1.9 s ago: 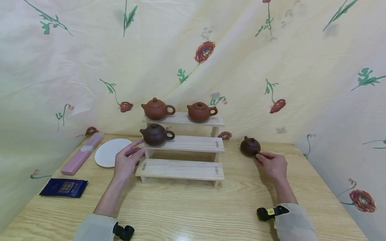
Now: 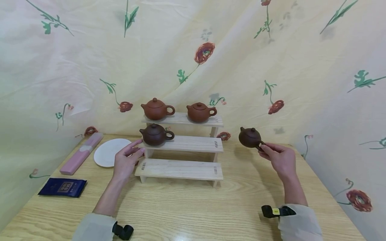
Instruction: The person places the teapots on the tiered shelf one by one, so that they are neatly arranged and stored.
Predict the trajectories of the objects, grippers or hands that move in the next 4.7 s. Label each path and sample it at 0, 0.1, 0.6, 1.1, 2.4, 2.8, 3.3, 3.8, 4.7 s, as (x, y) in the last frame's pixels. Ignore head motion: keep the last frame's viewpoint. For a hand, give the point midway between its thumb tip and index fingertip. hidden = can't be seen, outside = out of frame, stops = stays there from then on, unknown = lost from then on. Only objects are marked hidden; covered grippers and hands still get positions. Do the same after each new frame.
dark brown clay teapot: (250, 138) (249, 138) (249, 135) (248, 135) (227, 134) (218, 134) (209, 135) (202, 136) (198, 139)
right hand: (269, 145) (269, 144) (268, 141) (268, 141) (250, 136) (241, 135) (232, 135) (225, 136) (221, 138)

